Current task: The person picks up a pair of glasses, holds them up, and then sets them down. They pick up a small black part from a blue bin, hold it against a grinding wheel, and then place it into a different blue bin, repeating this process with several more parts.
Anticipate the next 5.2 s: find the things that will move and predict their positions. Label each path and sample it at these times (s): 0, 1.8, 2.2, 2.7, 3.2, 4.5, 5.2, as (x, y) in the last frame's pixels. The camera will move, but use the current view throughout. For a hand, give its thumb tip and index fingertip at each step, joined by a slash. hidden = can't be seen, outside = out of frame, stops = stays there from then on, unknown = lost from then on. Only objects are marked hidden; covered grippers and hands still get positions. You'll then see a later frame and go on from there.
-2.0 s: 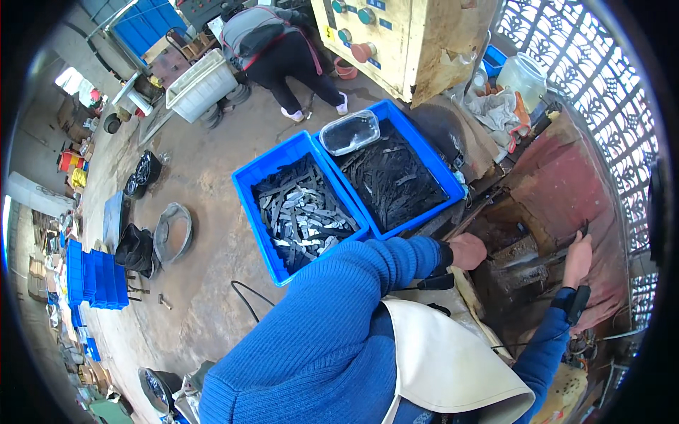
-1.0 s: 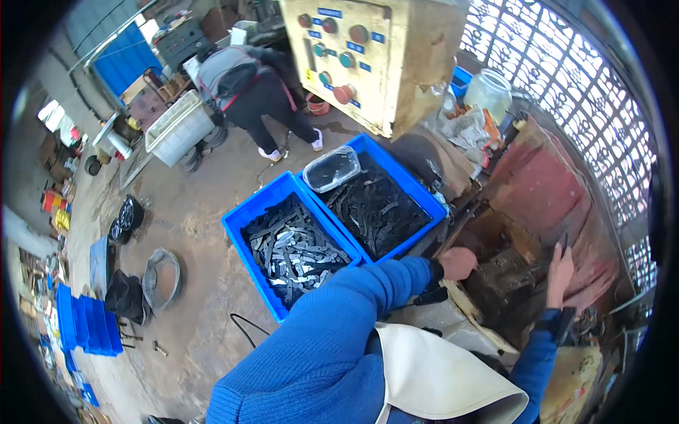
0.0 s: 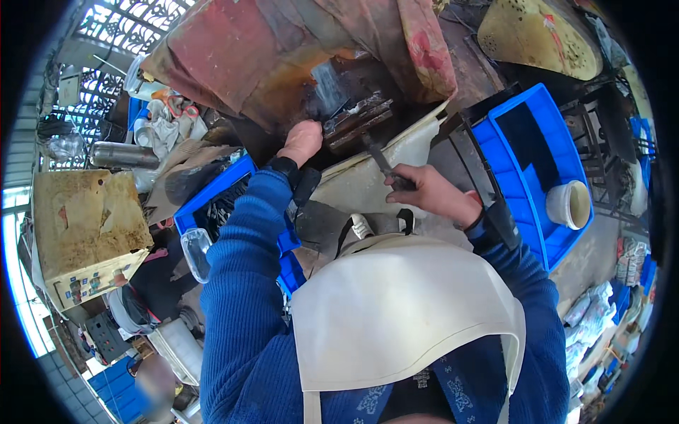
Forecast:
bunch of black metal strips: (402, 183) (400, 196) (400, 199) (406, 150) outside (289, 155) (298, 167)
metal clamp jig with lever handle: (361, 125) (361, 127) (361, 127) (346, 114) (335, 88) (319, 90) (319, 90)
left hand: (318, 134)/(316, 135) (316, 125)/(330, 112) (319, 129)/(333, 117) (313, 128)/(314, 115) (320, 158)/(315, 147) (280, 166)/(282, 154) (281, 171)/(280, 174)
right hand: (392, 194)/(391, 180) (395, 207)/(388, 188) (400, 204)/(388, 187) (398, 159)/(386, 141) (303, 11)/(310, 6) (292, 165)/(288, 166) (296, 159)/(291, 158)

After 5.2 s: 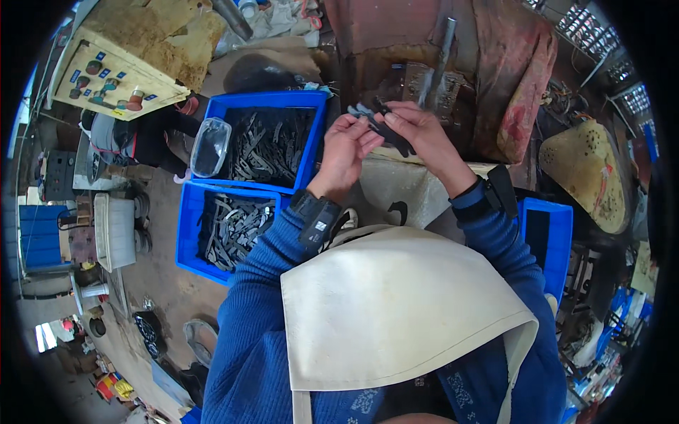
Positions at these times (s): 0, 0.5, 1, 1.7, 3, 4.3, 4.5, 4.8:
bunch of black metal strips: (384, 127) (388, 117) (395, 134) (394, 121) (484, 29) (462, 17) (455, 14) (456, 15)
left hand: (366, 120)/(364, 121) (378, 116)/(377, 115) (384, 128)/(382, 132) (389, 117)/(388, 112) (363, 54)/(358, 47) (256, 153)/(255, 150) (252, 155)/(249, 152) (248, 151)/(247, 150)
right hand: (391, 120)/(382, 117) (390, 115)/(385, 100) (395, 123)/(393, 125) (395, 111)/(395, 122) (463, 36)/(471, 32) (449, 22)/(460, 22) (445, 22)/(456, 23) (442, 23)/(449, 26)

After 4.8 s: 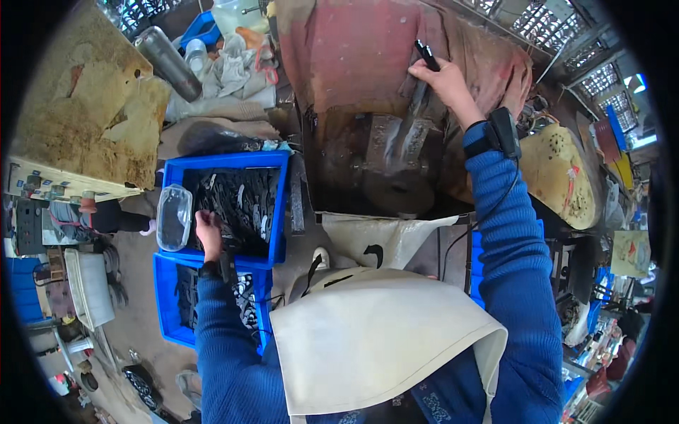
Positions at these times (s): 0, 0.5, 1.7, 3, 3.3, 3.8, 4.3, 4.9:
bunch of black metal strips: (426, 55) (426, 53) (433, 49) (395, 54) stops
left hand: (212, 214)/(211, 213) (223, 227)/(217, 219) (246, 225)/(238, 223) (271, 179)/(272, 172) (331, 167)/(333, 156) (341, 173)/(349, 158) (338, 177)/(349, 166) (340, 176)/(348, 172)
right hand: (412, 67)/(418, 68) (409, 68)/(414, 68) (418, 61)/(419, 59) (397, 76)/(397, 77) (389, 66)/(392, 67) (389, 68)/(398, 67) (388, 67)/(395, 65) (388, 65)/(393, 65)

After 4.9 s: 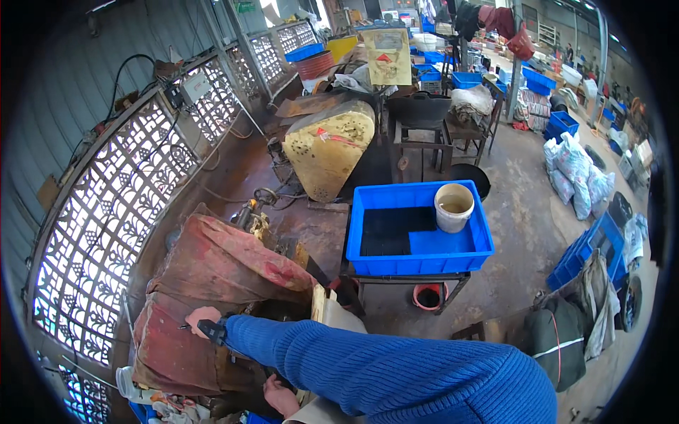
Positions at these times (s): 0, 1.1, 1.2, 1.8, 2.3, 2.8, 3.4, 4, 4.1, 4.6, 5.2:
bunch of black metal strips: (187, 326) hidden hidden (300, 328) (273, 341) (276, 339) (325, 339) (345, 354) (345, 354) (342, 356) (194, 313)
metal clamp jig with lever handle: hidden (286, 344) (288, 338) (286, 348) (286, 348) (286, 348) (286, 348) (287, 349) (287, 349) (281, 351) (254, 343)
black metal strip: hidden hidden hidden (252, 355) (272, 352) hidden hidden hidden hidden hidden hidden
black metal strip: hidden hidden hidden hidden hidden (265, 361) (259, 358) (277, 348) (278, 348) (275, 352) hidden
left hand: (277, 384)/(276, 377) (267, 374)/(267, 373) (272, 373)/(272, 373) (265, 372)/(269, 377) (284, 367)/(285, 373) (286, 370)/(287, 369) (264, 373)/(258, 359) (275, 362)/(273, 350) (274, 363)/(273, 351) (268, 372)/(269, 363) (279, 389)/(275, 382)
right hand: (195, 333)/(197, 327) (333, 372)/(329, 364) (338, 371)/(331, 363) (295, 337)/(292, 337) (271, 347)/(263, 345) (279, 346)/(265, 342) (326, 354)/(320, 346) (347, 366)/(335, 358) (346, 366)/(334, 358) (340, 362)/(329, 358) (198, 326)/(204, 317)

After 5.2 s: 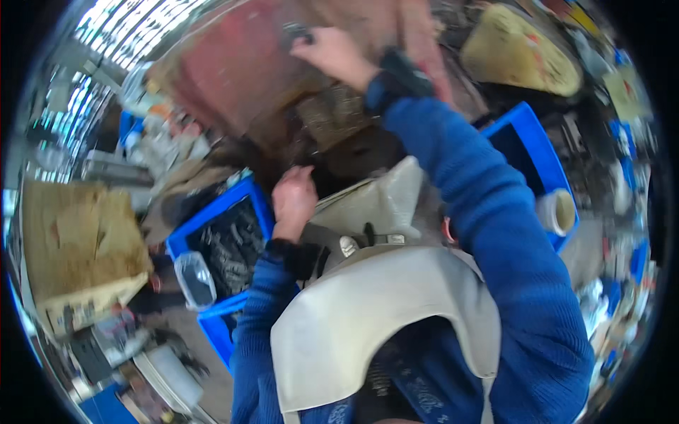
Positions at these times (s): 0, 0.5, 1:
bunch of black metal strips: (300, 34) (283, 30) (444, 162)
metal clamp jig with lever handle: (334, 114) (322, 120) (362, 112)
left hand: (307, 180)/(309, 170) (303, 176)/(305, 168) (410, 154)/(412, 156)
right hand: (293, 49)/(307, 47) (285, 52)/(296, 51) (437, 172)/(428, 163)

